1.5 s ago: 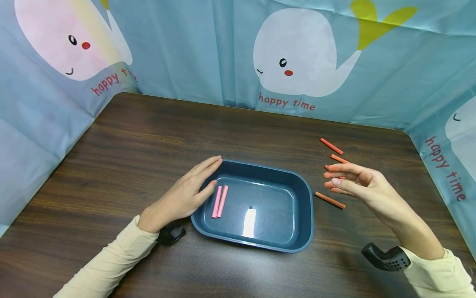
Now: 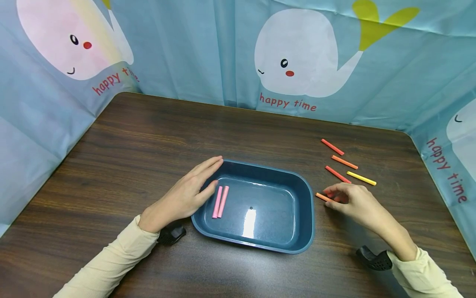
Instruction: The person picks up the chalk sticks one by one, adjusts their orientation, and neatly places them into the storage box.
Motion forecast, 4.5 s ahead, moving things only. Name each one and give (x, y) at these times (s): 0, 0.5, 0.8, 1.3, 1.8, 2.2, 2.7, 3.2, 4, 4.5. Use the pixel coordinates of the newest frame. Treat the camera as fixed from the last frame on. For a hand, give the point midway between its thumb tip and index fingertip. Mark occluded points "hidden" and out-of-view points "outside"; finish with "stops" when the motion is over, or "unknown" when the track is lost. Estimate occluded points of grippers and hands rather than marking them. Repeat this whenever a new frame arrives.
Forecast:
light orange chalk stick: (329, 200) (330, 200) (332, 195) (328, 186) (322, 184) (309, 184) (291, 187) (274, 191) (258, 194) (249, 192)
right hand: (321, 200) (323, 200) (323, 195) (322, 188) (315, 182) (302, 181) (283, 184) (265, 186) (250, 188) (242, 187)

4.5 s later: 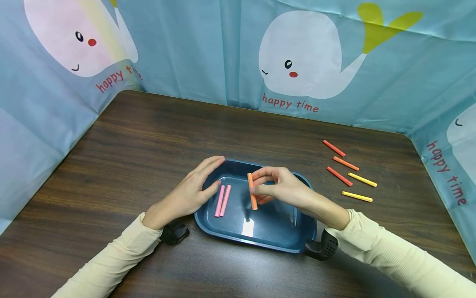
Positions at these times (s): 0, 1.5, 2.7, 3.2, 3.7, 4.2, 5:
light orange chalk stick: (252, 191) (231, 200) stops
right hand: (245, 186) (233, 195) (256, 177) (271, 171) (286, 165) (301, 160) (317, 157)

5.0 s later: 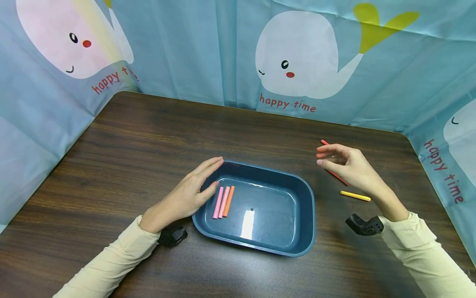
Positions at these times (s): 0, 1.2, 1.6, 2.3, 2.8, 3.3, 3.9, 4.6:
dark orange chalk stick: (343, 163) (343, 163) (343, 163) (342, 163) (340, 161) (338, 160) (332, 163) (325, 168)
right hand: (314, 157) (332, 158) (335, 159) (335, 162) (334, 160) (333, 159) (327, 161) (319, 164)

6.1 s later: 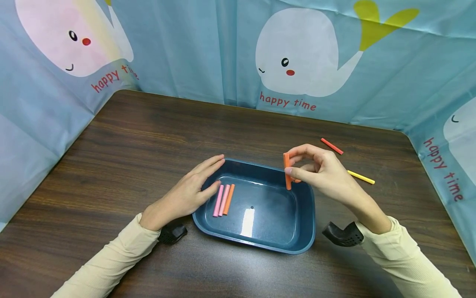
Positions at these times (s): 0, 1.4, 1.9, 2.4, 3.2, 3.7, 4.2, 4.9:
dark orange chalk stick: (287, 171) (250, 189) (245, 199) (242, 203) (236, 202) stops
right hand: (282, 164) (241, 182) (236, 191) (233, 193) (234, 191) (244, 187) (268, 183) (299, 185)

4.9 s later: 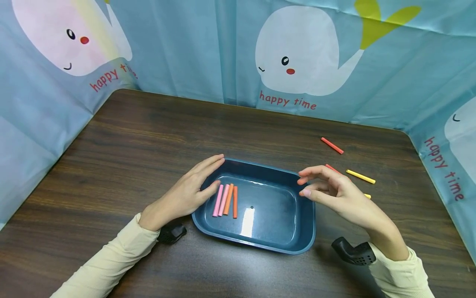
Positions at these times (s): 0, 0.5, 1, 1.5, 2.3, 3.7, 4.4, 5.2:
yellow chalk stick: (361, 195) (361, 195) (361, 195) (361, 195) (361, 195) (350, 187) (341, 177) (328, 182)
right hand: (300, 185) (312, 182) (319, 182) (329, 184) (342, 192) (342, 190) (335, 180) (322, 180)

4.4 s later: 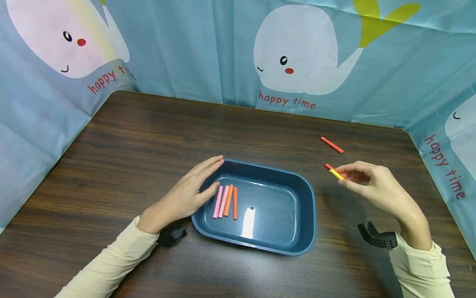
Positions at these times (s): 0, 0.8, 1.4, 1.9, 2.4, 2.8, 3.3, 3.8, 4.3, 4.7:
yellow chalk stick: (341, 178) (328, 184) (310, 187) (299, 184) (288, 181) (277, 179) (267, 182) (257, 187) (252, 192) (248, 196)
right hand: (335, 180) (322, 180) (304, 183) (292, 181) (282, 177) (270, 175) (259, 177) (250, 182) (244, 188) (240, 193)

